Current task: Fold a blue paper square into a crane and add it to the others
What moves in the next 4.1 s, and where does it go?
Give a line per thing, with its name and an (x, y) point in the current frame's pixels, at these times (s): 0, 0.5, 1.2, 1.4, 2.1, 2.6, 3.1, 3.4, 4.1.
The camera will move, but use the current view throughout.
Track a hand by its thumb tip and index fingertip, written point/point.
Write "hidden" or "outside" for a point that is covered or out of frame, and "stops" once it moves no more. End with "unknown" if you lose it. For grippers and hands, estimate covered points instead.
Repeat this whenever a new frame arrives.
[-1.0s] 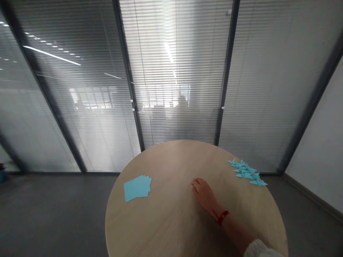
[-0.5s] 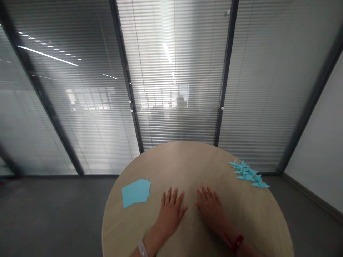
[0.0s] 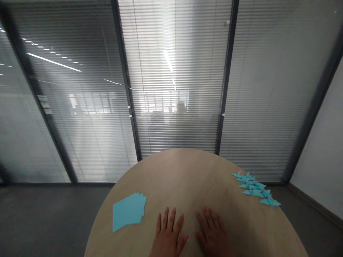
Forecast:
left hand: (183, 237)/(184, 216) (188, 239)/(185, 218) stops

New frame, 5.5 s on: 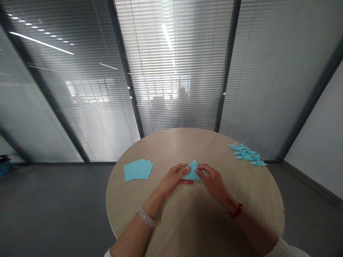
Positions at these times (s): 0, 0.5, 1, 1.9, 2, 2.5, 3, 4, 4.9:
left hand: (190, 170)/(193, 167) (196, 176)/(194, 174) (196, 175)/(193, 175) (192, 170)/(188, 168) (191, 169)/(187, 167) (189, 168)/(186, 164) (185, 163)/(185, 162) (191, 168)/(190, 170) (191, 168)/(190, 171)
right hand: (197, 170)/(196, 171) (199, 168)/(199, 164) (199, 168)/(197, 167) (202, 165)/(201, 164) (203, 165)/(202, 164) (203, 165)/(202, 164) (203, 165)/(202, 164) (196, 171)/(197, 170) (196, 170)/(196, 170)

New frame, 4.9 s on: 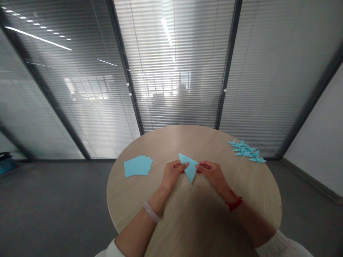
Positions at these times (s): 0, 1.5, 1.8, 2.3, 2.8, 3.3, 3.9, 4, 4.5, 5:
blue paper square: (190, 166) (193, 161) (196, 158) (197, 158) (193, 161) (191, 164) (192, 164) (193, 163) (191, 167) (188, 168)
left hand: (190, 163)/(189, 167) (197, 172)/(198, 179) (197, 172)/(201, 178) (199, 173)/(198, 182) (194, 168)/(192, 174) (192, 166)/(192, 170) (191, 165)/(191, 171) (191, 165)/(191, 170) (186, 160)/(187, 168) (179, 158)/(183, 160)
right hand: (196, 166)/(196, 166) (200, 161)/(200, 163) (203, 159)/(201, 160) (204, 159)/(203, 161) (200, 161)/(200, 162) (198, 163)/(198, 164) (189, 173)/(188, 173) (189, 173)/(188, 175) (188, 176)/(186, 177) (186, 178)/(185, 179)

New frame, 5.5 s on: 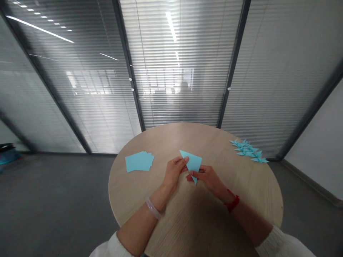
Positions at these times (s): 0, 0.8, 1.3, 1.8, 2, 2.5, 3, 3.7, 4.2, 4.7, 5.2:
blue paper square: (193, 162) (188, 161) (194, 165) (196, 167) (197, 169) (198, 172) (199, 172) (193, 166) (195, 164) (196, 163) (198, 163)
left hand: (189, 158)/(190, 163) (190, 162)/(187, 167) (197, 166)/(198, 168) (197, 169)/(198, 170) (198, 170)/(199, 172) (198, 172)/(198, 174) (199, 172)/(198, 174) (192, 162)/(191, 164) (194, 164)/(194, 168) (195, 165)/(194, 173) (199, 168)/(200, 176)
right hand: (190, 172)/(187, 172) (192, 171)/(190, 172) (196, 165)/(197, 166) (197, 164)/(198, 166) (197, 163)/(198, 160) (199, 162)/(197, 162) (199, 161)/(198, 163) (201, 160)/(200, 161) (204, 158)/(203, 159) (205, 158)/(203, 158) (207, 157)/(206, 158)

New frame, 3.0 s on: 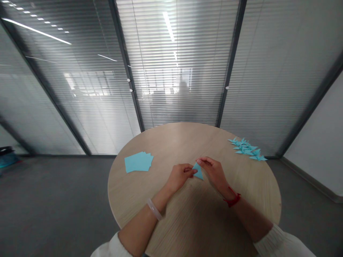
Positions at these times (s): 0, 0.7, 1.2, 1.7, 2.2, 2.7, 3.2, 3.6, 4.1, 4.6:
blue paper square: (198, 171) (192, 165) (193, 163) (194, 163) (197, 162) (197, 162) (197, 160) (196, 158) (198, 167) (198, 171)
left hand: (197, 171)/(197, 174) (191, 162)/(189, 163) (193, 164)/(193, 168) (194, 165)/(193, 172) (198, 167)/(199, 175) (200, 170)/(200, 176) (197, 168)/(195, 177) (191, 165)/(191, 173) (190, 170)/(189, 174) (197, 171)/(195, 169)
right hand: (198, 161)/(197, 162) (200, 159)/(199, 161) (202, 158)/(201, 158) (204, 157)/(202, 157) (206, 157)/(205, 157) (206, 156)/(204, 156) (207, 156)/(205, 157) (206, 156)/(205, 157) (196, 164)/(195, 162) (197, 164)/(196, 167)

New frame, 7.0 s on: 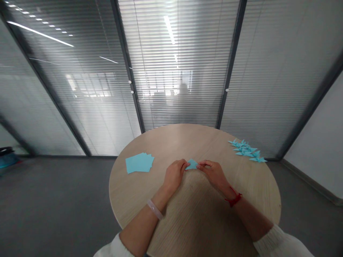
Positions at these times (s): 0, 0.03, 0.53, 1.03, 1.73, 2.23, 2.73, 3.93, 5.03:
left hand: (188, 163)/(188, 170) (188, 163)/(188, 170) (188, 163)/(187, 169) (193, 171)/(194, 155) (192, 168)/(191, 157) (189, 160)/(190, 161) (187, 160)/(186, 158) (187, 160)/(190, 160) (187, 161)/(188, 162)
right hand: (198, 165)/(196, 166) (198, 165)/(196, 166) (197, 165)/(195, 165) (198, 165)/(196, 168) (199, 161)/(201, 168) (198, 166)/(196, 162) (191, 173)/(190, 166) (198, 164)/(196, 166) (198, 165)/(197, 152)

